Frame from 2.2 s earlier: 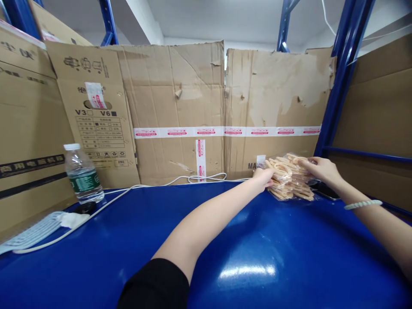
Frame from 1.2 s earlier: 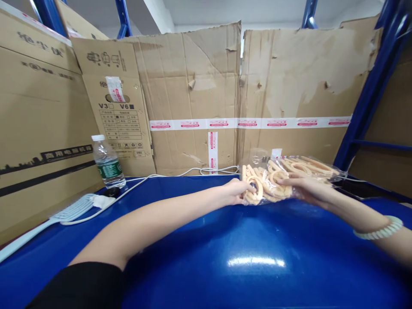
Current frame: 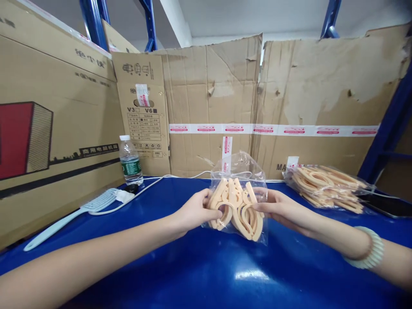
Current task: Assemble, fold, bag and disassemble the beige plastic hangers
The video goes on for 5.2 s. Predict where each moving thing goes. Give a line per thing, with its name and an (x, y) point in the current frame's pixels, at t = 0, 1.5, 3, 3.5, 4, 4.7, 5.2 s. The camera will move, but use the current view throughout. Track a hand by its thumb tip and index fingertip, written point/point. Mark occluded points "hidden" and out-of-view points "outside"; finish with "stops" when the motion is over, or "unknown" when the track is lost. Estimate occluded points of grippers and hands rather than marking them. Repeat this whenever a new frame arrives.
clear plastic bag: (237, 199) (238, 245) (228, 197) (223, 201) (218, 206) (203, 200) (198, 192)
beige folding hanger: (224, 206) (217, 223) (215, 197) (216, 206) (224, 217) (227, 223) (234, 233)
beige folding hanger: (248, 212) (239, 222) (230, 189) (231, 194) (235, 202) (231, 203) (231, 208)
left hand: (226, 217)/(221, 202) (235, 284)/(232, 273) (227, 184)/(224, 183) (219, 188)/(216, 187) (212, 188)/(209, 188) (197, 184)/(196, 185) (182, 178)/(181, 176)
right hand: (251, 206)/(242, 193) (276, 280)/(239, 250) (216, 209)/(213, 188) (221, 219)/(207, 198) (236, 234)/(220, 211) (236, 242)/(223, 222) (244, 251)/(231, 233)

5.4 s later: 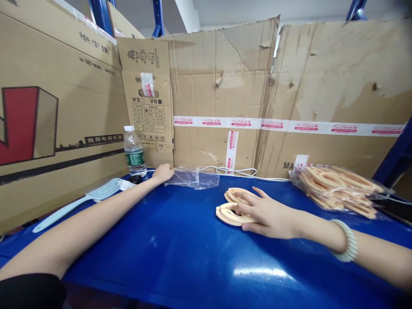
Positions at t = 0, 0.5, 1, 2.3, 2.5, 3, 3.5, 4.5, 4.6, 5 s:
beige folding hanger: (232, 215) (224, 196) (236, 196) (233, 224) (230, 211) (226, 210) (236, 228) (223, 267) (223, 268) (222, 271)
beige folding hanger: hidden hidden (245, 192) (232, 198) stops
beige folding hanger: (238, 196) (234, 182) (247, 189) stops
small beige hanger extension piece: hidden hidden hidden hidden hidden (253, 209) (279, 205) (291, 280) (293, 283) (303, 303)
left hand: (177, 169)/(175, 167) (197, 173)/(201, 170) (239, 197)/(239, 185) (235, 213)/(237, 210) (224, 198)/(225, 194) (219, 194)/(220, 193) (238, 219)/(240, 221) (241, 239)/(234, 245) (240, 240)/(234, 246) (244, 238)/(238, 251)
right hand: (243, 226)/(227, 210) (232, 207)/(224, 191) (262, 216)/(256, 217) (257, 216)/(257, 224) (265, 203)/(264, 210) (263, 208)/(263, 214) (260, 222)/(262, 220) (266, 250)/(248, 250) (269, 252)/(251, 248) (273, 265)/(260, 263)

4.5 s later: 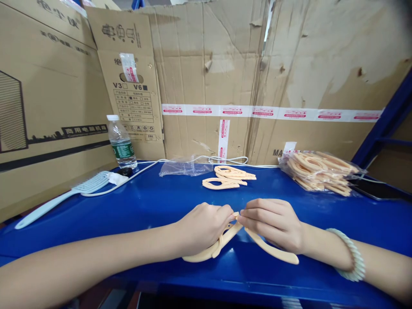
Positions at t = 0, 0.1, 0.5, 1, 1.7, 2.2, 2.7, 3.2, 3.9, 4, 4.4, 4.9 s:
beige folding hanger: (212, 245) (212, 245) (211, 248) (210, 208) (214, 203) (213, 203) (212, 203) (210, 200) (211, 202) (212, 203) (213, 204) (217, 207)
beige folding hanger: (221, 183) (221, 183) (221, 183) (221, 183) (226, 177) (218, 177) (218, 174) (221, 178) stops
small beige hanger extension piece: (270, 247) (272, 249) (279, 264) (262, 197) (257, 187) stops
left hand: (230, 220)/(224, 225) (229, 220)/(224, 226) (233, 218)/(227, 230) (220, 186)/(227, 185) (213, 183)/(221, 178) (212, 183)/(218, 178) (213, 182)/(218, 179) (212, 183)/(217, 178) (213, 187)/(218, 183) (215, 193)/(219, 185) (216, 192)/(221, 184) (222, 198)/(224, 194)
right hand: (252, 226)/(236, 227) (254, 227)/(238, 226) (256, 238)/(245, 237) (265, 208)/(258, 178) (226, 185)/(227, 163) (222, 180)/(218, 166) (225, 167)/(218, 160) (226, 213)/(217, 215) (221, 220)/(220, 216) (222, 220)/(222, 217) (225, 218)/(224, 219) (228, 216)/(230, 218)

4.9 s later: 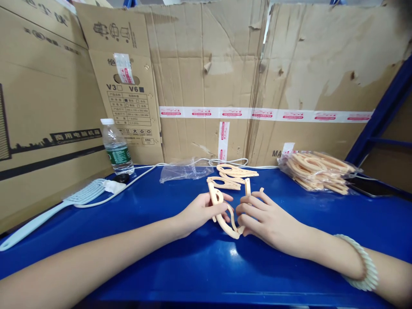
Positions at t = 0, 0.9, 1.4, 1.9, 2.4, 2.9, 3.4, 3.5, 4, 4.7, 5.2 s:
beige folding hanger: (227, 215) (218, 208) (220, 206) (221, 206) (221, 206) (229, 210) (232, 214) (233, 212) (231, 211) (235, 214) (233, 216)
curved beige hanger arm: hidden (283, 193) (267, 192) (263, 203) (260, 192) stops
small beige hanger extension piece: hidden hidden hidden hidden hidden hidden hidden hidden (239, 214) (268, 233) (263, 223)
beige hanger hook: hidden (226, 207) (229, 207) (230, 207) (230, 206) (238, 212) (238, 227) (240, 227) (255, 229) hidden hidden
left hand: (232, 205)/(232, 200) (228, 190)/(222, 207) (229, 189)/(224, 205) (229, 189)/(225, 206) (228, 189)/(225, 204) (242, 213)/(238, 202) (240, 214)/(235, 195) (239, 213)/(235, 198) (234, 208)/(234, 195) (231, 214)/(230, 212) (235, 216)/(225, 223)
right hand: (239, 225)/(240, 225) (255, 224)/(254, 229) (267, 205)/(265, 212) (263, 209)/(255, 210) (270, 190)/(262, 192) (261, 219)/(244, 219) (263, 230)/(242, 231) (265, 228)/(244, 229) (257, 215)/(241, 199) (246, 217)/(246, 225) (246, 217)/(254, 234)

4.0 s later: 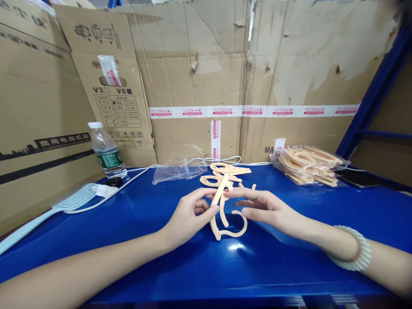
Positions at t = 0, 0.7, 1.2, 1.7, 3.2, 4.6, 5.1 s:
beige folding hanger: (217, 209) (221, 212) (219, 214) (199, 215) (218, 211) (217, 205) (217, 206)
small beige hanger extension piece: (223, 211) (252, 228) (247, 219) (256, 188) hidden hidden hidden
beige hanger hook: (239, 226) hidden hidden (209, 216) (239, 202) (232, 197) (236, 201)
left hand: (220, 206)/(221, 193) (219, 212)/(218, 210) (222, 214)/(213, 221) (213, 192)/(213, 192) (221, 214)/(223, 195) (221, 221)/(224, 227) (223, 225)/(228, 228)
right hand: (241, 212)/(226, 197) (229, 215)/(232, 222) (230, 215)/(239, 230) (256, 186)/(251, 189) (234, 226)/(234, 222) (235, 211)/(231, 213) (241, 196)/(236, 198)

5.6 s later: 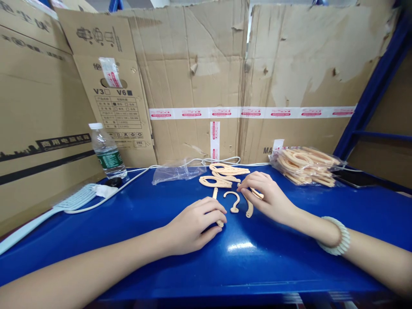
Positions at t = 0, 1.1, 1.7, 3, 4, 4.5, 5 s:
beige folding hanger: (216, 182) (216, 182) (216, 182) (216, 182) (219, 179) (222, 198) (220, 209)
small beige hanger extension piece: (257, 193) (267, 199) (267, 199) (267, 199) hidden hidden hidden
left hand: (220, 226)/(226, 229) (220, 227)/(226, 230) (221, 227)/(227, 230) (212, 199)/(221, 198) (216, 186)/(225, 176) (220, 208)/(226, 191) (222, 206)/(223, 205)
right hand: (241, 189)/(240, 194) (250, 179)/(248, 186) (257, 172)/(254, 179) (250, 175)/(248, 180) (245, 183)/(242, 187) (236, 188)/(236, 200) (235, 199)/(238, 206)

